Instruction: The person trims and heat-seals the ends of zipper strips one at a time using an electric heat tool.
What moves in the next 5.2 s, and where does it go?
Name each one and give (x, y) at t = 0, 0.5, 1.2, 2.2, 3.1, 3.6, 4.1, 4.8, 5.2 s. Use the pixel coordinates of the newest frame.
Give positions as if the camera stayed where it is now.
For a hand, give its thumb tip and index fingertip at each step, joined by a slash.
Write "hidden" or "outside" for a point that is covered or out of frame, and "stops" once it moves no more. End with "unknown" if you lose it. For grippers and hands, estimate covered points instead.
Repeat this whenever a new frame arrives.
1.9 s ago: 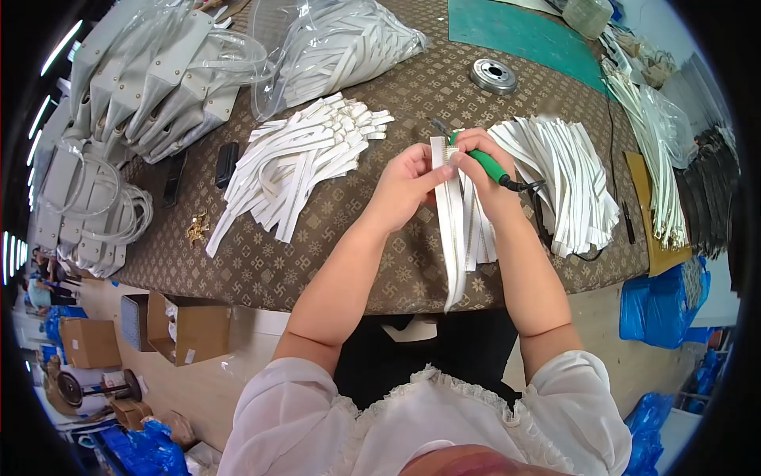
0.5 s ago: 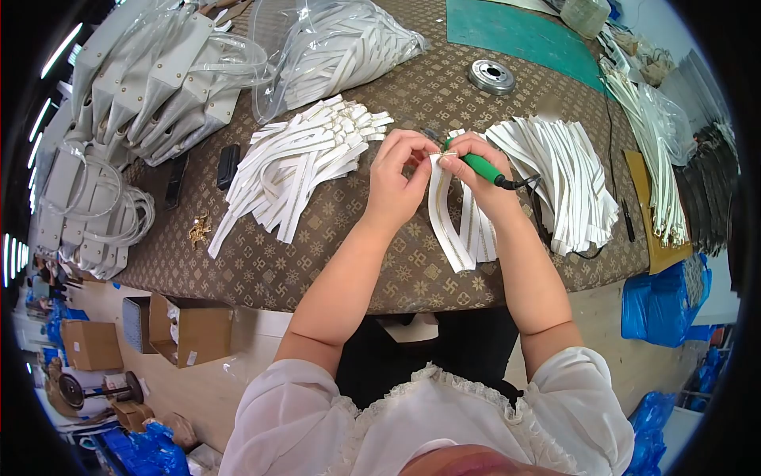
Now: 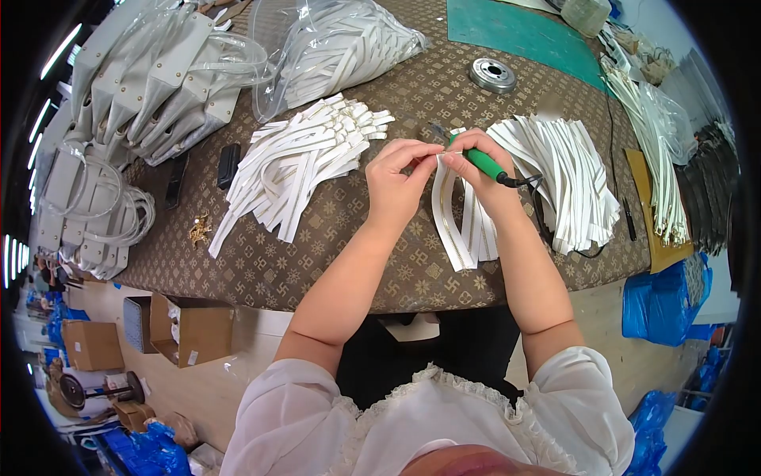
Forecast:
green-handled electric heat tool: (473, 155) (478, 152) (476, 150) (470, 157) (488, 146) (467, 154) (512, 125) (519, 152) (517, 152)
white zipper strip with gold teeth: (444, 214) (446, 212) (438, 212) (429, 225) (427, 158) (393, 157) (367, 141) (411, 162) (413, 162)
left hand: (432, 158)/(434, 150) (430, 148)/(426, 143) (433, 151)/(431, 146) (437, 167)/(434, 161) (463, 181)/(472, 165) (441, 155)/(418, 126) (406, 139)/(395, 125) (446, 201)/(444, 179) (447, 206)/(445, 183)
right hand: (446, 158)/(453, 158) (452, 153)/(458, 149) (454, 150)/(456, 150) (454, 170)/(457, 161) (469, 148)/(472, 144) (448, 155)/(451, 151) (515, 116)/(508, 114) (525, 121)/(521, 132) (522, 123)/(519, 134)

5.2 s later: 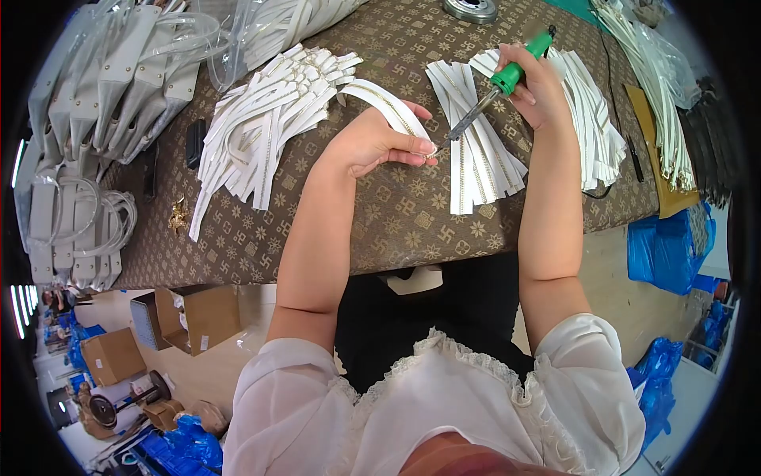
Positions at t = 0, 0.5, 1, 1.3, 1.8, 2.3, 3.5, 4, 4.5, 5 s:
green-handled electric heat tool: (505, 80) (528, 63) (513, 66) (504, 67) (513, 65) (509, 66) (535, 55) (532, 47) (503, 66) (451, 86)
white zipper strip with gold teeth: (383, 101) (356, 92) (331, 90) (331, 91) (333, 93) (334, 93) hidden hidden hidden hidden
white zipper strip with gold teeth: hidden hidden hidden hidden hidden hidden (470, 127) (459, 128) (409, 174) (416, 164)
left hand: (429, 146)/(425, 120) (409, 112)/(394, 94) (395, 89)/(375, 76) (399, 90)/(382, 89) (402, 92)/(383, 90) (403, 92)/(384, 91) (447, 83)/(426, 81) (437, 70)/(434, 67) (428, 97)/(434, 98) (411, 97)/(409, 89)
right hand: (508, 47)/(506, 59) (546, 37)/(540, 48) (541, 40)/(535, 51) (535, 42)/(525, 51) (543, 41)/(535, 51) (539, 41)/(531, 50) (565, 45)/(555, 49) (562, 41)/(550, 45) (471, 54)/(467, 42) (426, 90)/(424, 78)

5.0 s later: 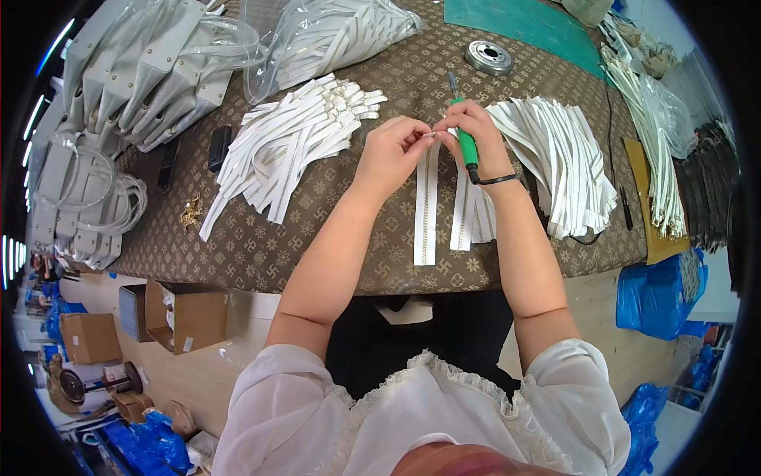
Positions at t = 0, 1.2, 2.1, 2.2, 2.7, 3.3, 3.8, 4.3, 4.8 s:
green-handled electric heat tool: (464, 134) (466, 136) (458, 136) (455, 135) (461, 136) (456, 138) (460, 139) (518, 117) (508, 125)
white zipper strip with gold teeth: (426, 200) (427, 199) (433, 196) (430, 196) (437, 196) (435, 194) (431, 192) (417, 177) (418, 178)
left hand: (429, 140)/(428, 133) (432, 148)/(432, 142) (420, 133)/(423, 129) (418, 133)/(422, 131) (424, 135)/(426, 131) (422, 129)/(423, 126) (426, 134)/(412, 113) (392, 115)/(378, 107) (394, 118)/(380, 107)
right hand: (442, 136)/(442, 125) (443, 140)/(445, 133) (438, 136)/(440, 129) (443, 137)/(438, 129) (439, 138)/(441, 131) (434, 139)/(436, 132) (436, 139)/(439, 134) (549, 109)/(533, 113) (549, 114)/(531, 123)

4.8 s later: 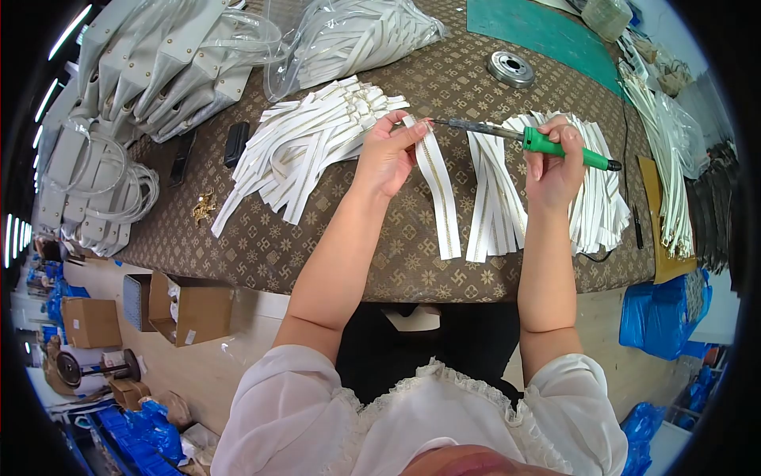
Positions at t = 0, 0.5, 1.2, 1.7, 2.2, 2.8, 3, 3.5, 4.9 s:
green-handled electric heat tool: (533, 140) (528, 141) (523, 142) (519, 143) (520, 144) (527, 143) (528, 143) (520, 145) (486, 154)
white zipper strip with gold teeth: (440, 188) (440, 188) (439, 185) (437, 185) (435, 180) (437, 179) (438, 180) (439, 180) (453, 196)
left hand: (419, 125)/(405, 114) (419, 124)/(403, 113) (414, 120)/(398, 113) (413, 122)/(394, 111) (414, 120)/(393, 107) (413, 120)/(393, 106) (411, 120)/(393, 107) (416, 122)/(399, 108) (447, 149)/(452, 146)

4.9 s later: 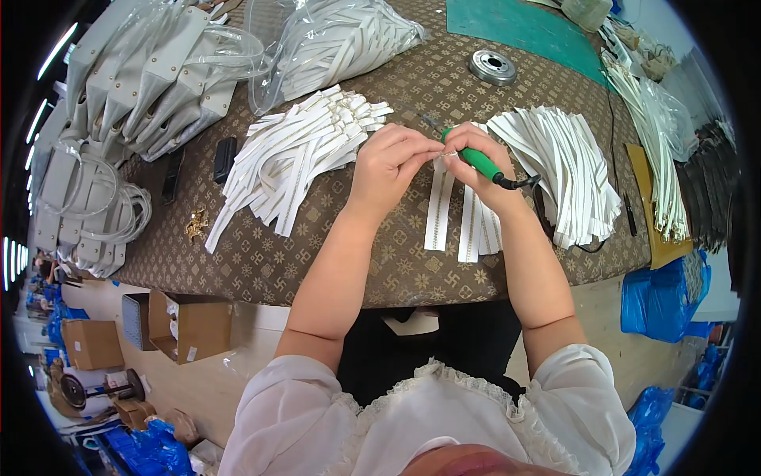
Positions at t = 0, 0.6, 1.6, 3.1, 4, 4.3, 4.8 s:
green-handled electric heat tool: (470, 155) (473, 148) (472, 148) (481, 151) (503, 147) (498, 143) (479, 150)
white zipper strip with gold teeth: (440, 199) (435, 196) (431, 198) (426, 200) (416, 169) (419, 158) (395, 144)
left hand: (431, 153)/(435, 149) (432, 154)/(437, 147) (431, 151)/(430, 144) (428, 150)/(425, 146) (427, 165)/(424, 159) (405, 133)/(402, 143) (431, 150)/(432, 129)
right hand: (447, 162)/(450, 156) (449, 150)/(452, 150) (445, 151)/(450, 149) (452, 148)/(453, 138) (475, 141)/(482, 138) (476, 135)/(483, 133) (462, 141)/(463, 140)

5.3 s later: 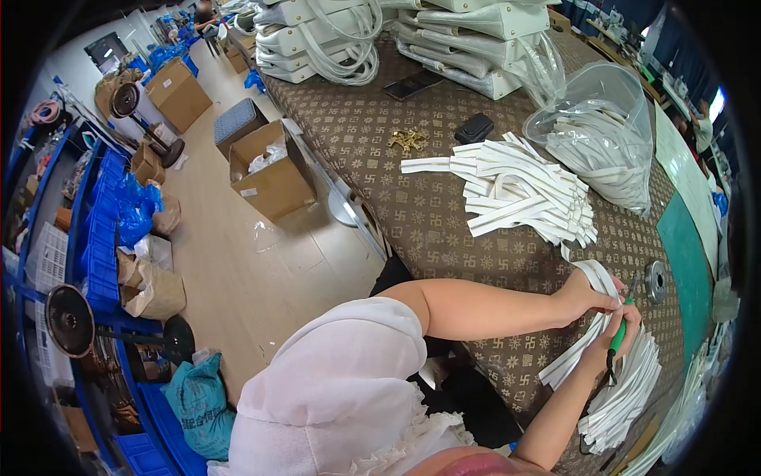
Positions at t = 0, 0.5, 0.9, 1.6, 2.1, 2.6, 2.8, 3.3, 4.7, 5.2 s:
green-handled electric heat tool: (622, 325) (620, 325) (652, 340) (636, 347) (632, 345) (633, 345) (648, 352) (645, 344) stops
white zipper strip with gold teeth: (596, 273) (593, 266) (580, 240) (592, 280) (591, 293) (589, 291) (587, 254) (595, 258) hidden (594, 260)
left hand: (614, 305)/(618, 288) (614, 300)/(616, 284) (610, 273)/(608, 260) (589, 321)/(592, 315) (582, 334)/(586, 324) (581, 330)/(586, 318) (592, 301)/(596, 281) (606, 301)/(610, 287) unknown
right hand: (621, 310)/(620, 310) (619, 308)/(618, 308) (658, 339)/(661, 327) (656, 336)/(649, 338) (654, 332)/(642, 337) (655, 333)/(644, 338) (668, 349)/(659, 350) stops

